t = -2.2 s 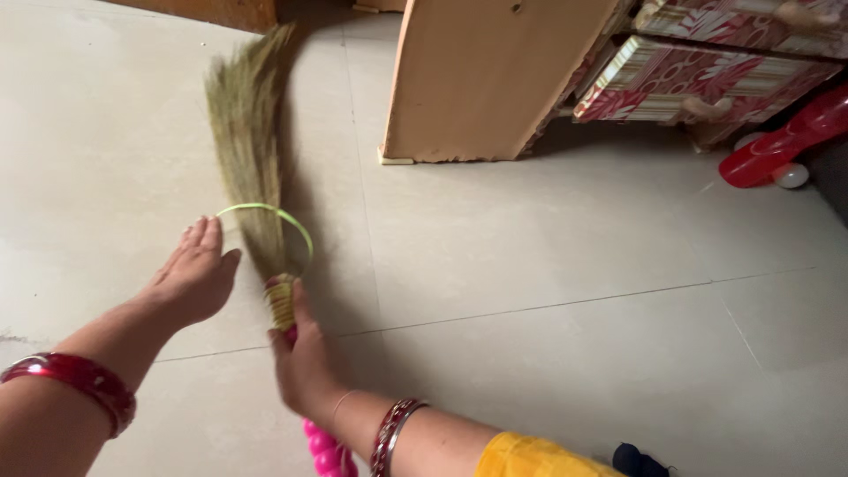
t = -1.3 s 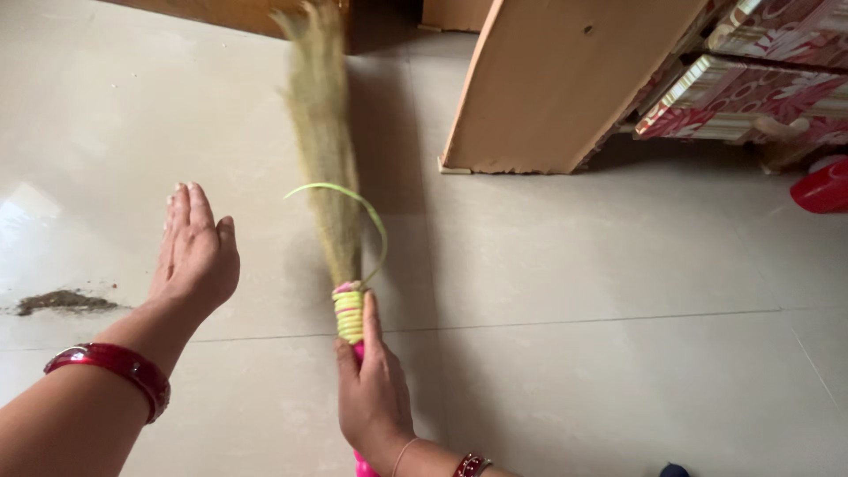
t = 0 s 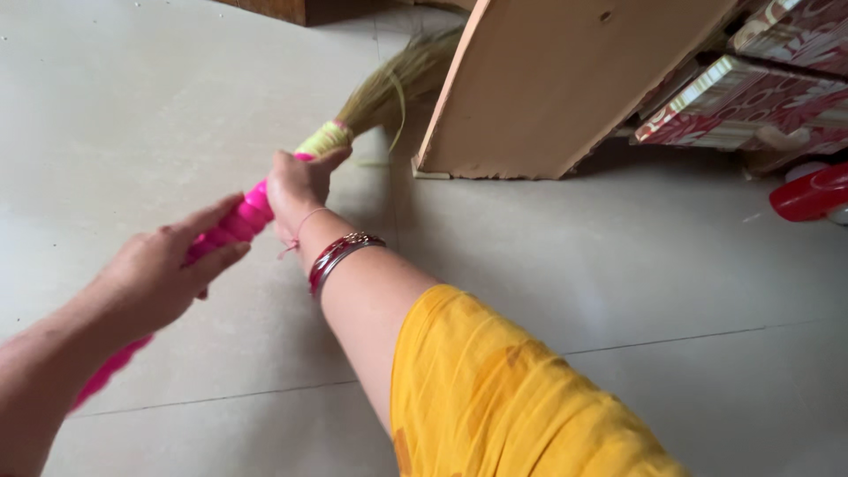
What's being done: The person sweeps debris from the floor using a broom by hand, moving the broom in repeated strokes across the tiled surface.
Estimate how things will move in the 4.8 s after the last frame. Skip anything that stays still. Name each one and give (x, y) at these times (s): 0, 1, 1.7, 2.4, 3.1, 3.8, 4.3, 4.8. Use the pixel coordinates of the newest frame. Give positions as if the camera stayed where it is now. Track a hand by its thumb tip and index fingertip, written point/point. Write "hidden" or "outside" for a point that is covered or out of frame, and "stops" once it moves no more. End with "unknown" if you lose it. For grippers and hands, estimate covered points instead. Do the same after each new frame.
grass broom with pink handle: (322, 142) (262, 180) (276, 105) (298, 159) (362, 149) (348, 209) (253, 282) (111, 308)
left hand: (244, 252)/(233, 204) (149, 283)/(156, 251) (206, 214)/(198, 175) (163, 199)/(147, 167) (278, 171)/(291, 131) (203, 200)/(198, 159) (90, 256)/(74, 216) (9, 262)/outside
right hand: (284, 164)/(352, 156) (220, 195)/(297, 189) (239, 129)/(298, 118) (262, 207)/(315, 191) (304, 179)/(354, 175) (320, 267)/(357, 244) (231, 368)/(280, 309) (108, 400)/(152, 317)

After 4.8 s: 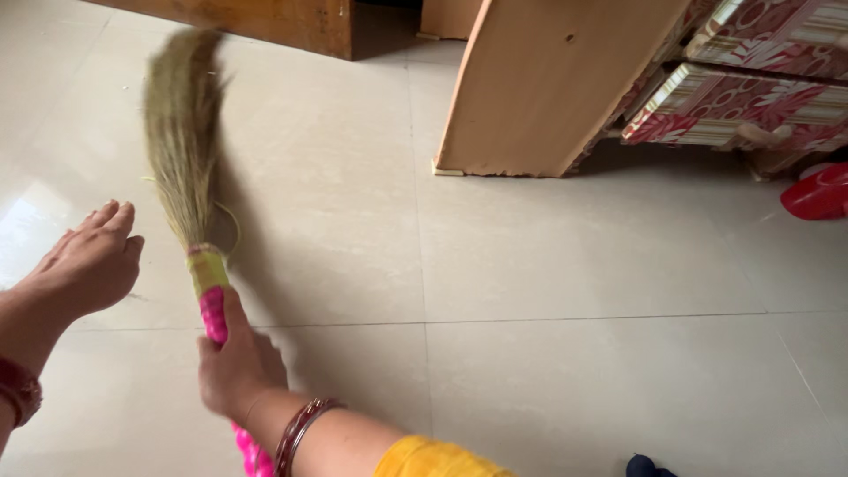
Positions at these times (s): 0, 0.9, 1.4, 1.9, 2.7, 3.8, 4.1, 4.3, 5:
grass broom with pink handle: (207, 270) (179, 260) (236, 214) (161, 219) (183, 222) (175, 276) (188, 335) (199, 326) (152, 340)
left hand: (136, 237)/(122, 204) (119, 256)/(107, 219) (67, 261)/(50, 221) (82, 269)/(66, 228) (51, 250)/(26, 205) (50, 388)/(18, 354) (26, 360)/outside (28, 335)/outside (49, 303)/outside
right hand: (201, 340)/(234, 282) (206, 318)/(225, 262) (248, 272)/(268, 224) (202, 285)/(214, 230) (234, 279)/(231, 227) (247, 302)/(209, 262) (267, 355)/(226, 318) (273, 341)/(232, 308) (236, 355)/(192, 319)

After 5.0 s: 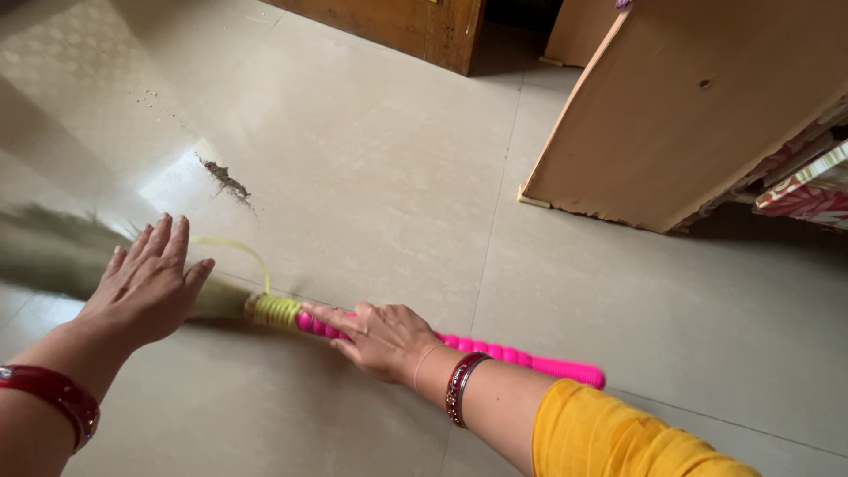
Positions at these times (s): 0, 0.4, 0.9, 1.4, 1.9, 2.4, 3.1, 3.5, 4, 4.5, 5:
grass broom with pink handle: (274, 310) (315, 251) (340, 238) (316, 302) (308, 265) (372, 279) (221, 226) (177, 283) (4, 350) (65, 330) (175, 275)
left hand: (208, 260)/(182, 215) (226, 252)/(199, 209) (208, 278)/(181, 236) (210, 281)/(179, 244) (194, 279)/(163, 245) (192, 295)/(173, 269) (175, 225)/(155, 165) (159, 241)/(163, 195) (155, 223)/(117, 195) (96, 269)/(65, 240) (178, 216)/(154, 172)
right hand: (335, 342)/(307, 300) (367, 283)/(341, 244) (360, 303)/(367, 252) (328, 373)/(351, 321) (350, 330)/(353, 270) (429, 319)/(404, 274) (287, 282)/(263, 224) (242, 313)/(209, 279) (126, 390)/(118, 350) (127, 353)/(99, 324) (201, 330)/(218, 271)

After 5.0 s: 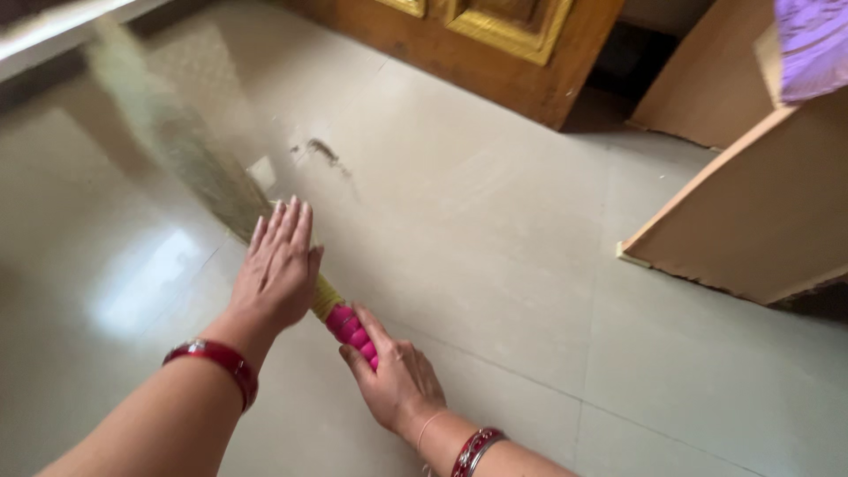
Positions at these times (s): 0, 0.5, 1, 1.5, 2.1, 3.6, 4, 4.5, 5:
grass broom with pink handle: (322, 297) (389, 281) (430, 338) (529, 281) (453, 271) (560, 242) (562, 235) (537, 261) (554, 256)
left hand: (317, 241)/(300, 199) (401, 241)/(390, 201) (444, 264)/(449, 214) (493, 264)/(491, 226) (484, 257)/(482, 257) (475, 217)/(478, 215) (488, 221)/(493, 209) (474, 226)/(477, 212) (490, 223)/(492, 211)
right hand: (343, 351)/(354, 297) (402, 333)/(411, 302) (437, 383)/(458, 382) (507, 303)/(510, 318) (501, 258)/(495, 274) (542, 235)/(527, 251) (543, 238)/(527, 254) (522, 266)/(517, 281) (539, 263)/(532, 281)

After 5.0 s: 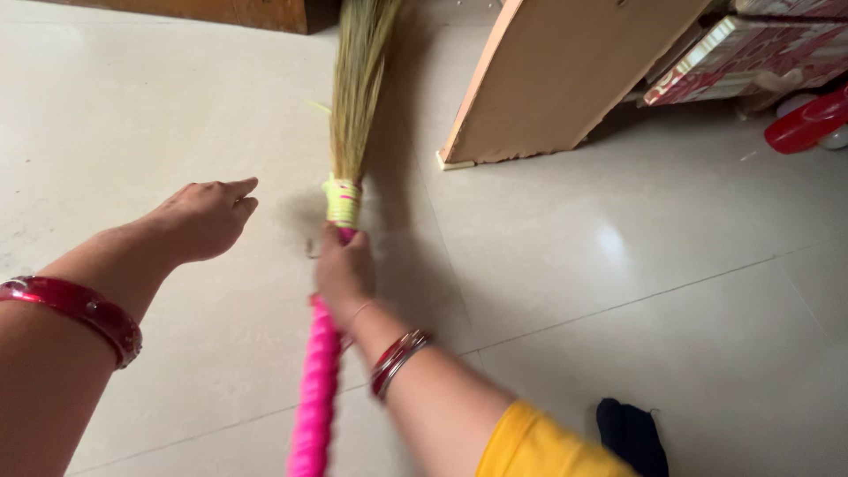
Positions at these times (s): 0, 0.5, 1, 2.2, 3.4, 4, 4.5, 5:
grass broom with pink handle: (342, 203) (370, 253) (314, 324) (279, 315) (373, 212) (375, 254) (407, 250) (356, 143)
left hand: (248, 201)/(247, 180) (188, 227)/(210, 193) (145, 219)/(149, 167) (151, 245)/(125, 208) (314, 152)/(297, 126) (390, 225)/(390, 254) (432, 230)/(413, 207) (373, 142)/(367, 150)
right hand: (327, 222)/(336, 241) (358, 280)/(367, 293) (313, 365)/(329, 364) (297, 354)/(321, 344) (359, 262)/(400, 213) (388, 328)/(414, 255) (396, 305)/(435, 242) (366, 240)/(390, 163)

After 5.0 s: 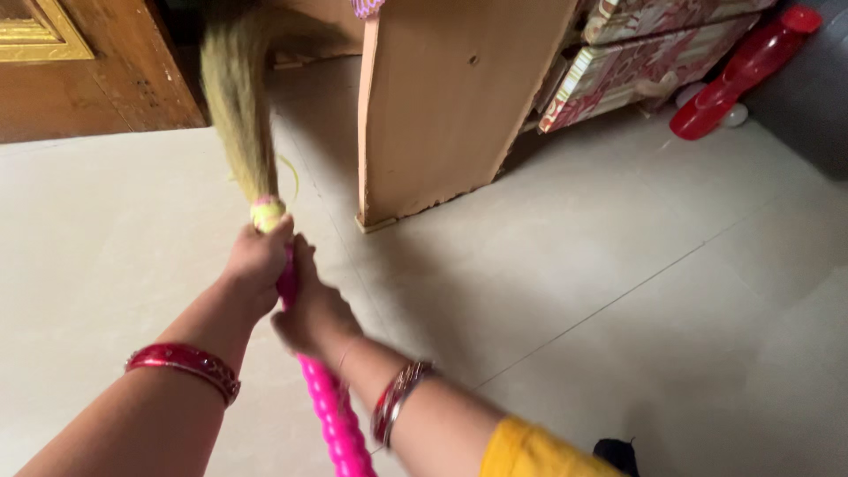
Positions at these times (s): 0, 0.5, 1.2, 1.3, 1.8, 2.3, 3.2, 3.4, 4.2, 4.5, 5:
grass broom with pink handle: (269, 217) (289, 239) (274, 171) (272, 173) (264, 167) (255, 260) (196, 358) (195, 377) (187, 327) (155, 339) (246, 319)
left hand: (289, 211)/(289, 219) (266, 245)/(245, 252) (224, 236)/(207, 213) (227, 242)/(209, 220) (208, 248)/(191, 227) (195, 254)/(171, 227) (72, 246)/(27, 207) (52, 285)/(9, 250) (42, 313)/(14, 266) (57, 300)/(29, 252) (69, 306)/(45, 259)
right hand: (289, 315)/(305, 231) (322, 310)/(317, 240) (301, 220)/(300, 172) (295, 218)/(306, 183) (293, 214)/(300, 188) (266, 326)/(290, 290) (241, 438)/(250, 368) (229, 446)/(251, 378) (217, 380)/(227, 314) (207, 389)/(210, 339) (255, 359)/(279, 306)

